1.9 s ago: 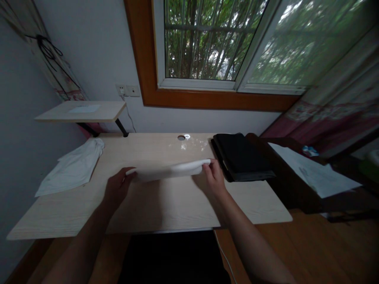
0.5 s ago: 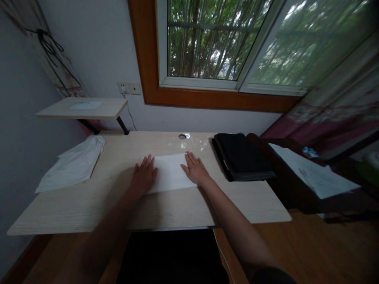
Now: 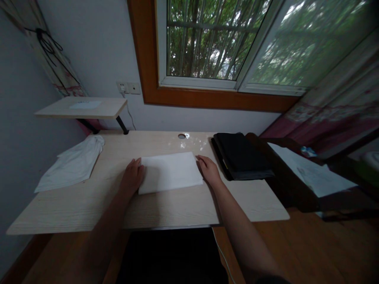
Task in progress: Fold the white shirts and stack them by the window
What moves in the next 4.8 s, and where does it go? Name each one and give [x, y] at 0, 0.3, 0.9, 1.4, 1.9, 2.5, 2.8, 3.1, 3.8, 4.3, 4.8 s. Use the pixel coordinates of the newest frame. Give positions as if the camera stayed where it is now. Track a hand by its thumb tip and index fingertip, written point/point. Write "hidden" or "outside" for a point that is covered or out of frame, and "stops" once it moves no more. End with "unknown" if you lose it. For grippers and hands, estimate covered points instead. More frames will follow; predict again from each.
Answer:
left hand: [142, 167]/[141, 159] [143, 167]/[142, 160] [146, 171]/[145, 163] [146, 193]/[146, 176] [146, 192]/[146, 176] [147, 194]/[145, 176] [148, 196]/[150, 177] [147, 196]/[149, 176] [143, 197]/[149, 180] [144, 196]/[151, 191] [149, 195]/[156, 185]
right hand: [200, 161]/[197, 156] [200, 161]/[196, 158] [201, 161]/[197, 160] [199, 187]/[197, 173] [200, 185]/[200, 169] [205, 176]/[208, 170] [205, 177]/[205, 170] [206, 177]/[204, 171] [207, 175]/[209, 174] [207, 176]/[205, 172] [176, 173]/[175, 162]

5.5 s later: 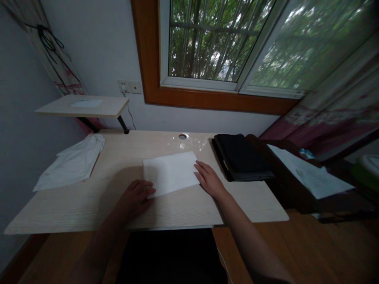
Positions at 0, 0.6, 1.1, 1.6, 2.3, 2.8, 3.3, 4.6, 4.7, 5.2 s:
left hand: [150, 198]/[155, 192] [145, 196]/[149, 196] [140, 192]/[143, 195] [161, 176]/[163, 166] [154, 171]/[152, 160] [140, 167]/[141, 158] [141, 166]/[140, 158] [145, 170]/[147, 165] [145, 170]/[148, 167] [145, 176]/[148, 179]
right hand: [197, 174]/[193, 166] [194, 179]/[191, 170] [196, 179]/[194, 176] [174, 172]/[172, 162] [183, 170]/[186, 159] [199, 170]/[197, 162] [200, 169]/[196, 164] [183, 188]/[182, 181] [187, 180]/[185, 175] [195, 171]/[192, 167]

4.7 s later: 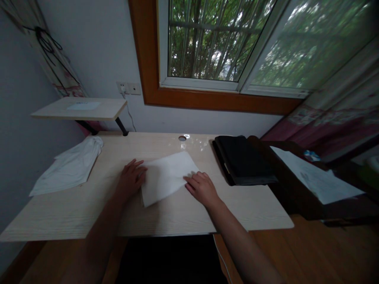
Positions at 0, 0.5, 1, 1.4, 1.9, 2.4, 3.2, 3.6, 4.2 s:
folded white shirt: [167, 177] [172, 182] [172, 182] [172, 183] [173, 183] [179, 182] stops
left hand: [144, 174]/[146, 170] [143, 180]/[146, 183] [146, 183]/[148, 185] [146, 184]/[149, 184] [147, 186]/[152, 186] [156, 191]/[161, 192] [157, 191]/[163, 190] [153, 183]/[158, 183] [153, 183]/[158, 182]
right hand: [187, 184]/[184, 179] [195, 175]/[191, 170] [191, 182]/[187, 177] [189, 184]/[186, 179] [191, 178]/[187, 178] [196, 173]/[194, 167] [194, 178]/[192, 174] stops

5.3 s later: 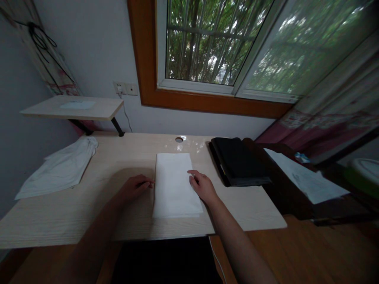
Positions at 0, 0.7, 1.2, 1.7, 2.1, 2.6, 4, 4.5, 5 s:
left hand: [149, 183]/[153, 185] [149, 183]/[152, 185] [149, 183]/[152, 185] [149, 183]/[152, 186] [149, 183]/[152, 186] [149, 183]/[153, 186] [149, 182]/[152, 186] [152, 188]/[159, 179] [156, 193]/[164, 184]
right hand: [191, 178]/[188, 173] [192, 178]/[188, 173] [191, 178]/[187, 173] [192, 178]/[188, 173] [192, 178]/[187, 173] [192, 178]/[188, 173] [191, 178]/[188, 173] [187, 171]/[184, 164] [178, 164]/[181, 154]

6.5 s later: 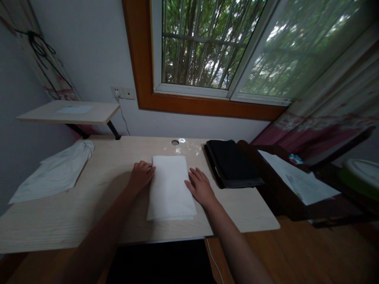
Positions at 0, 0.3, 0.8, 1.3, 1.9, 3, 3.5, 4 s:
folded white shirt: [171, 186] [172, 185] [170, 191] [167, 188] [173, 186] [234, 159] stops
left hand: [154, 170]/[154, 169] [163, 169]/[158, 164] [162, 172]/[150, 156] [155, 173]/[154, 157] [158, 171]/[158, 158] [157, 170]/[160, 157] [158, 171]/[161, 160] [158, 171]/[162, 161]

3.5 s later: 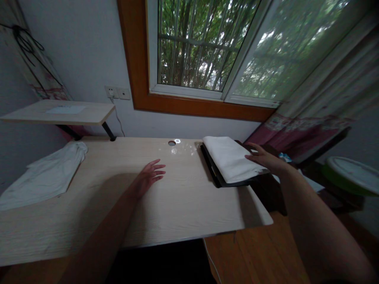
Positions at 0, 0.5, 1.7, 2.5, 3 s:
right hand: [244, 157]/[247, 145] [241, 153]/[239, 146] [234, 154]/[233, 145] [214, 154]/[214, 146] [211, 146]/[212, 139]

